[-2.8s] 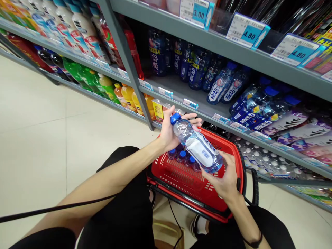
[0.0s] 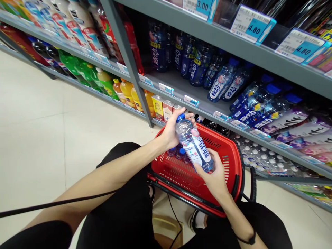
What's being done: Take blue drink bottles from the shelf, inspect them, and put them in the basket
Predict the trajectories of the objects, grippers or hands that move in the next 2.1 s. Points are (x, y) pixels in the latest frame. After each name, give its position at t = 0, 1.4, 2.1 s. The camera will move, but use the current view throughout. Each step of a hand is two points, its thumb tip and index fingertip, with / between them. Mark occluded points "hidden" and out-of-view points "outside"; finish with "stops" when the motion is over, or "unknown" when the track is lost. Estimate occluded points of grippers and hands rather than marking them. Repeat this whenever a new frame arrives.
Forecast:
left hand: (185, 108)/(192, 115) (174, 104)/(187, 113) (174, 102)/(194, 111)
right hand: (194, 164)/(203, 150) (198, 163)/(212, 146) (198, 165)/(206, 151)

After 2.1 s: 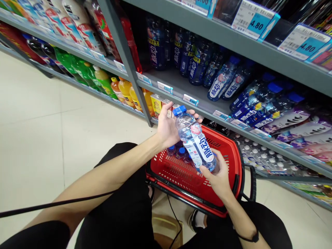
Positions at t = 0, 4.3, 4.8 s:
blue drink bottle with pale peach label: (196, 140) (221, 163) (222, 164)
right hand: (198, 166)/(206, 151) (217, 164)/(216, 166) (214, 164)/(216, 165)

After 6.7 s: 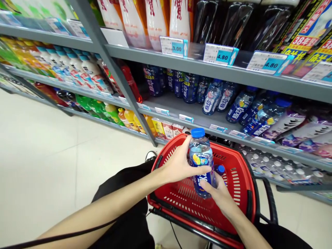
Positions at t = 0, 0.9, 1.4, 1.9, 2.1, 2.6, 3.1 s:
blue drink bottle with dark blue lemon label: (202, 164) (204, 164) (206, 163) (206, 162) (207, 162) (208, 162) (210, 167)
left hand: (209, 169)/(202, 138) (209, 160)/(204, 138) (207, 154)/(200, 134) (209, 157)/(199, 135) (209, 160)/(201, 134) (210, 168)/(205, 135) (210, 172)/(207, 138)

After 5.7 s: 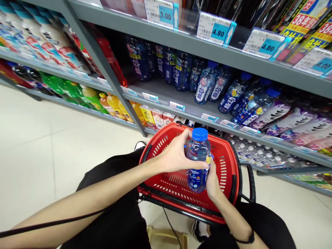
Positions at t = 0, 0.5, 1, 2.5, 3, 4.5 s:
left hand: (208, 168)/(200, 140) (206, 164)/(197, 140) (206, 164)/(199, 139) (197, 144)/(193, 142) stops
right hand: (210, 155)/(198, 150) (206, 155)/(194, 151) (206, 154)/(194, 152) (202, 155)/(190, 154) stops

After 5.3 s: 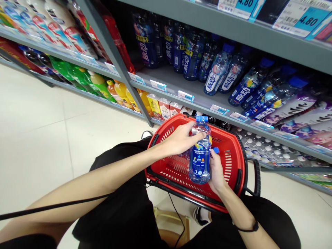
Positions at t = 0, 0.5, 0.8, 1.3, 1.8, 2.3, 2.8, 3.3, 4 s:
left hand: (205, 134)/(202, 133) (206, 131)/(201, 131) (207, 131)/(201, 126) (206, 131)/(201, 128) (207, 132)/(199, 131) (206, 131)/(199, 132) (206, 132)/(199, 132) (203, 128)/(198, 133) (211, 146)/(207, 132)

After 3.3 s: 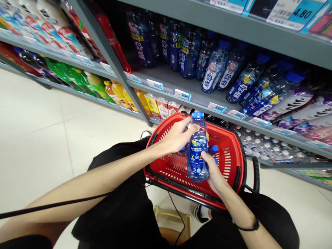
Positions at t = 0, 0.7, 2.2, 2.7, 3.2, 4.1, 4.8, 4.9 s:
blue drink bottle with dark blue lemon label: (198, 148) (202, 152) (195, 154) (200, 149) (195, 145) (193, 142) stops
left hand: (199, 126)/(195, 131) (207, 143)/(204, 130) (204, 131)/(198, 132) (187, 104)/(199, 127) (182, 106)/(198, 121) (189, 109)/(194, 116) (192, 108)/(193, 113) (191, 108)/(193, 114)
right hand: (200, 151)/(194, 148) (212, 144)/(194, 143) (205, 146)/(190, 145) (211, 150)/(188, 153) (205, 155)/(193, 155) (199, 158)/(201, 141) (208, 161)/(189, 163) (202, 164)/(192, 158)

